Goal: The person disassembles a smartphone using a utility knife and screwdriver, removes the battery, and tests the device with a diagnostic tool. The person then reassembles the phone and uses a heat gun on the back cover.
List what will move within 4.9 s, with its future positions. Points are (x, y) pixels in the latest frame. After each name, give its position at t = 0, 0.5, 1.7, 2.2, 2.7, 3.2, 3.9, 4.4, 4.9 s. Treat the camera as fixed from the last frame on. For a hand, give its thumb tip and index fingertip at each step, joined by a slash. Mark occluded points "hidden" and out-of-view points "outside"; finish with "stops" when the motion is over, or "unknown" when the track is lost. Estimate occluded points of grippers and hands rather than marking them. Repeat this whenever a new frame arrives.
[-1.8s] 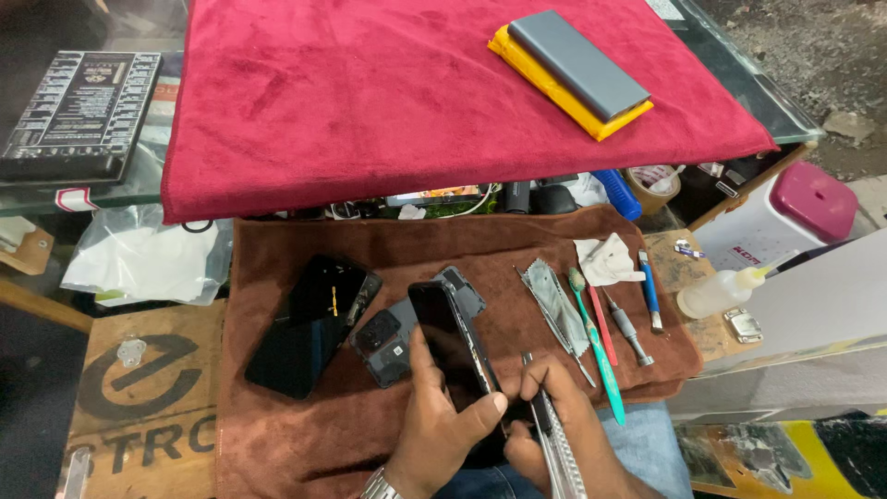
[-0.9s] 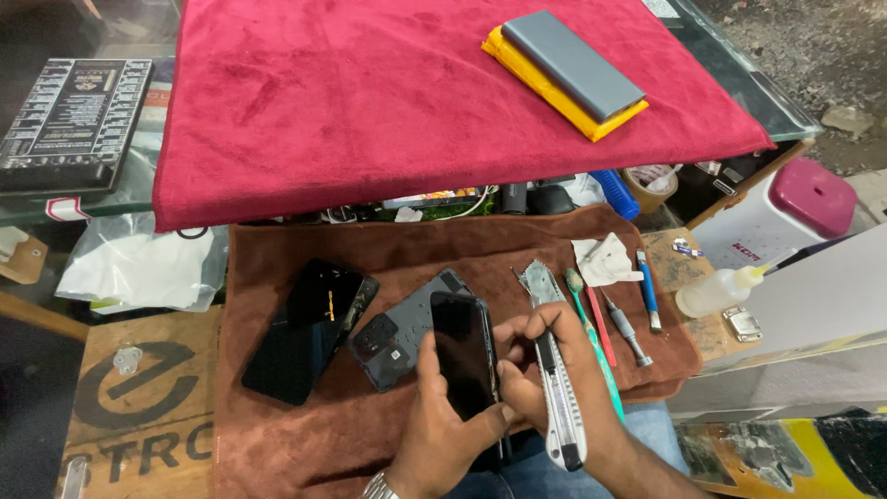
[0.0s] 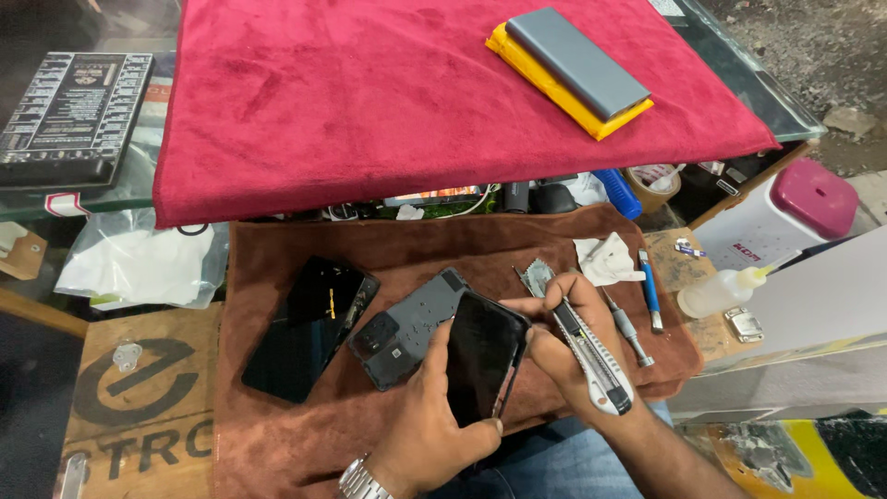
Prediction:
black smartphone body with white battery: (482, 366) (467, 397) (496, 410) (485, 421) (489, 393) (489, 397) (490, 396) (487, 395) (479, 397)
silver utility knife: (592, 355) (548, 374) (567, 396) (570, 408) (544, 428) (535, 439) (533, 430) (522, 421) (518, 426)
black phone midframe: hidden (474, 389) (516, 407) (507, 412) (506, 387) (509, 387) (507, 384) (504, 382) (499, 378)
left hand: (490, 429)/(449, 321) (446, 379)/(505, 392) (491, 411)/(513, 362) (480, 401)/(525, 374) (503, 418)/(480, 336) (507, 413)/(477, 336) (499, 411)/(472, 334) (488, 409)/(468, 338) (480, 405)/(471, 334)
right hand: (531, 332)/(546, 305) (497, 366)/(526, 312) (519, 411)/(562, 353) (516, 420)/(562, 374) (494, 408)/(537, 359) (499, 398)/(539, 364) (497, 397)/(534, 358) (498, 382)/(529, 346) (495, 380)/(526, 354)

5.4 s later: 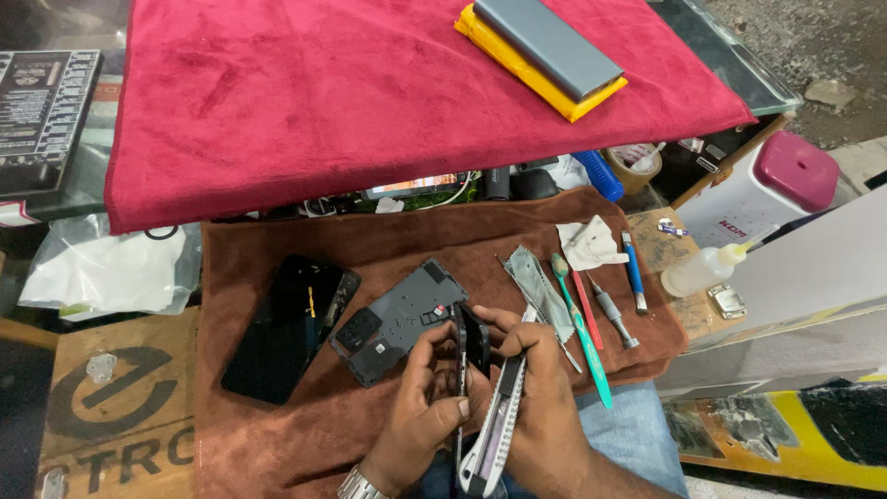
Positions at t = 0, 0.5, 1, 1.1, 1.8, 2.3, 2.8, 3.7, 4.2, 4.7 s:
black smartphone body with white battery: (460, 390) (461, 390) (451, 392) (446, 396) (443, 404) (440, 407) (440, 410) (431, 387) (430, 388) (421, 378)
silver utility knife: (496, 421) (494, 411) (516, 411) (514, 411) (550, 338) (520, 314) stops
black phone midframe: (480, 370) (479, 370) (485, 388) (483, 389) (446, 397) (444, 398) (444, 400) (431, 379) (432, 380) (488, 353)
left hand: (462, 400)/(450, 328) (464, 400)/(458, 327) (454, 394)/(468, 331) (447, 390)/(477, 334) (400, 373)/(501, 348) (404, 372)/(480, 355) (413, 372)/(479, 374) (390, 352)/(465, 339) (386, 356)/(448, 343) (376, 352)/(441, 330)
right hand: (468, 375)/(503, 349) (473, 373)/(500, 339) (477, 374)/(507, 340) (474, 376)/(504, 341) (535, 314)/(535, 299) (485, 381)/(493, 329) (478, 380)/(490, 340) (460, 365)/(466, 352) (454, 378)/(458, 369) (480, 352)/(476, 358)

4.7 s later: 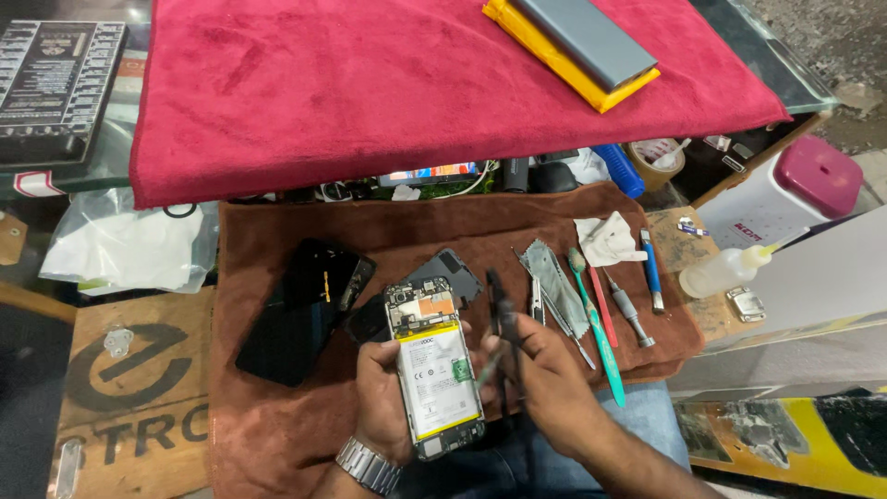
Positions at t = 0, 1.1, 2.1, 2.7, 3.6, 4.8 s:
black smartphone body with white battery: (435, 369) (445, 377) (457, 381) (460, 392) (452, 386) (436, 394)
black phone midframe: (504, 347) (529, 260) (524, 279) stops
left hand: (391, 341)/(456, 322) (397, 362)/(477, 321) (438, 374)/(487, 334) (414, 370)/(492, 355) (403, 348)/(481, 350) (438, 358)/(435, 304)
right hand: (495, 345)/(490, 351) (528, 293)/(530, 274) (487, 351)/(487, 344) (510, 349)/(505, 321) (485, 342)/(464, 338) (471, 377)/(462, 394)

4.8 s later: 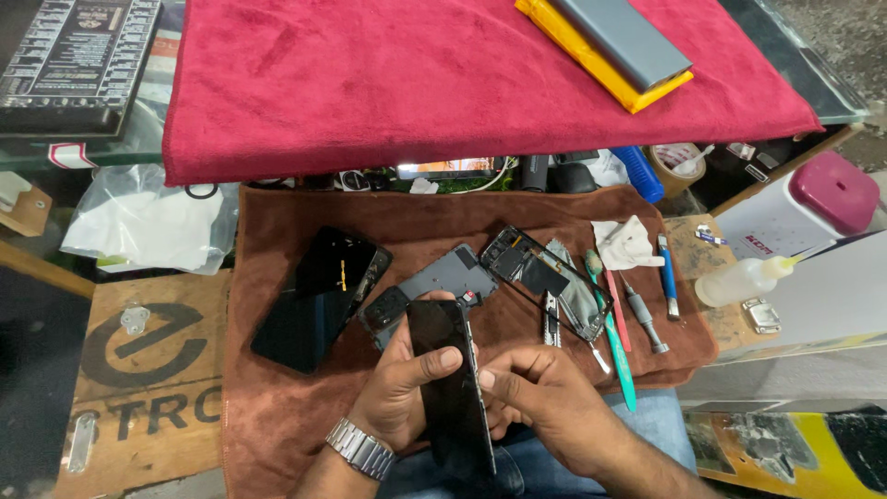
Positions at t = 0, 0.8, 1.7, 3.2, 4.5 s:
left hand: (456, 354)/(453, 300) (456, 352)/(452, 315) stops

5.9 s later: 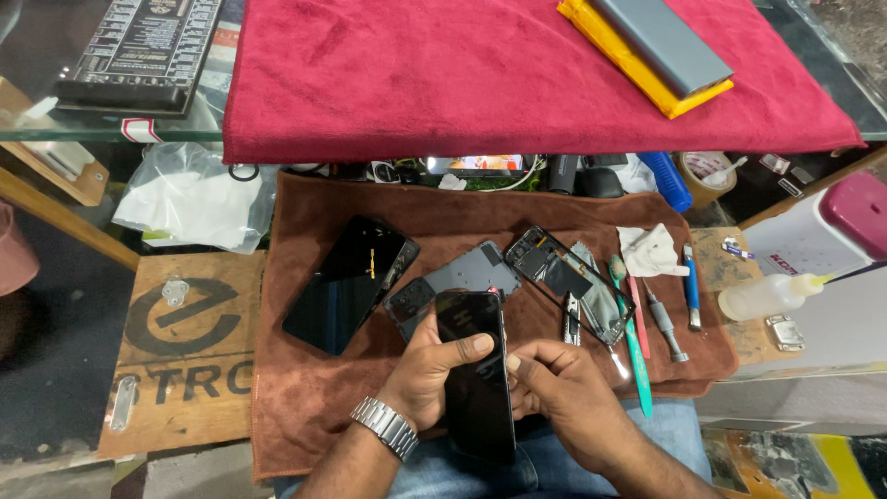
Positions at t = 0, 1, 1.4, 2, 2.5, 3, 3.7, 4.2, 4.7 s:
left hand: (489, 339)/(479, 309) (489, 338)/(482, 318) (489, 339)/(479, 316) (489, 339)/(480, 316) (488, 339)/(481, 325) (490, 338)/(487, 332) (491, 338)/(486, 329) (492, 337)/(486, 322) (493, 336)/(486, 316)

